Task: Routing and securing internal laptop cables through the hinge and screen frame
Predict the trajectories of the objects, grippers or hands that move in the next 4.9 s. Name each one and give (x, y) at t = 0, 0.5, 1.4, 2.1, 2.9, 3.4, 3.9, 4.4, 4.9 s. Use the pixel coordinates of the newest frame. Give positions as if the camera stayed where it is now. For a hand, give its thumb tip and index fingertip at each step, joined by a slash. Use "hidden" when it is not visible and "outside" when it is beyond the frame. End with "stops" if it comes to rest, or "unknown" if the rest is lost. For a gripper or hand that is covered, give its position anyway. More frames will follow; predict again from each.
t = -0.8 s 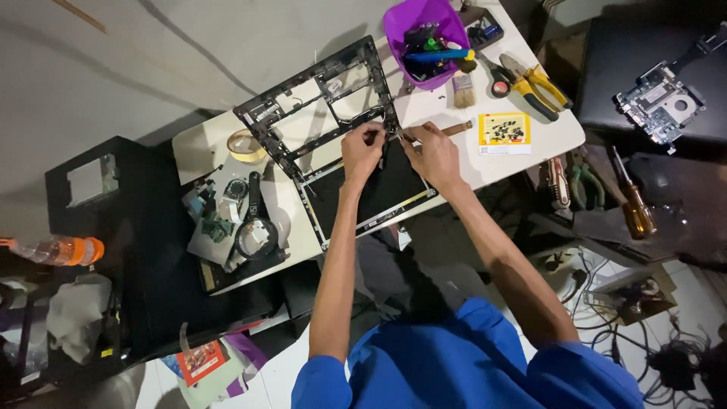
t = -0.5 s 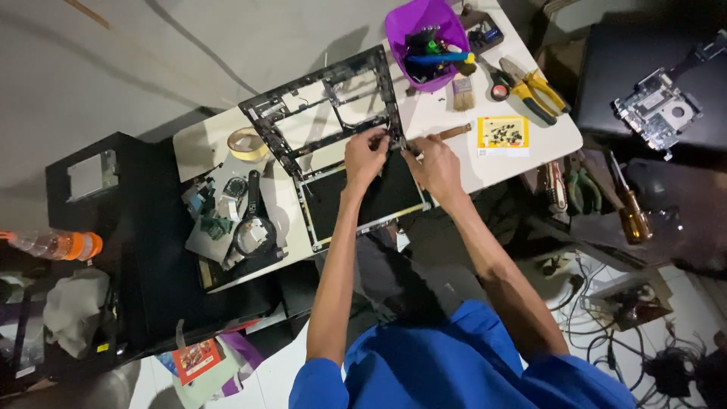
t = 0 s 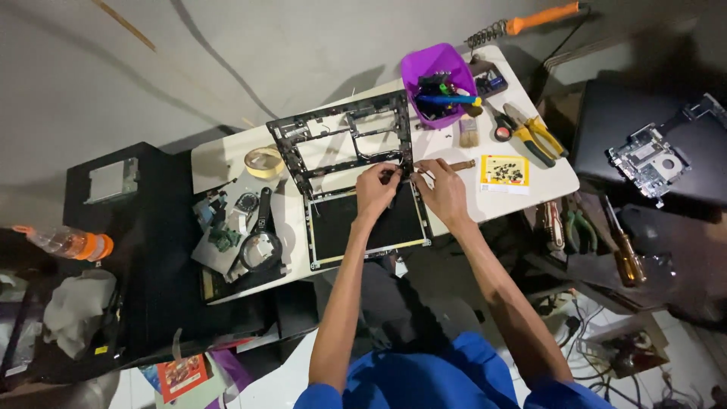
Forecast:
open disassembled black laptop frame with screen: (353, 182) (354, 183) (373, 179) stops
thin black laptop cable: (401, 175) (404, 174) (421, 189) (427, 189) stops
left hand: (398, 174)/(396, 169) (396, 178)/(398, 172) (414, 193)/(420, 188) (417, 193)/(421, 189) stops
right hand: (415, 177)/(416, 167) (414, 174)/(411, 164) (436, 190)/(437, 184) (436, 189)/(438, 184) (441, 185)/(443, 179) (440, 186)/(441, 179) (441, 187)/(442, 179) (437, 192)/(441, 180) (438, 195)/(446, 183)

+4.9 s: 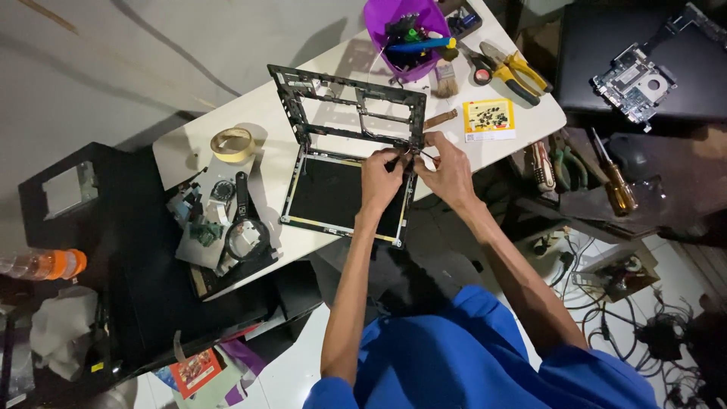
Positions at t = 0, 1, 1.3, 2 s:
left hand: (399, 159)/(404, 153) (402, 161)/(403, 159) (400, 161)/(403, 156) (392, 148)/(389, 139)
right hand: (418, 158)/(424, 144) (418, 161)/(421, 147) (419, 158)/(421, 146) (408, 147)/(409, 134)

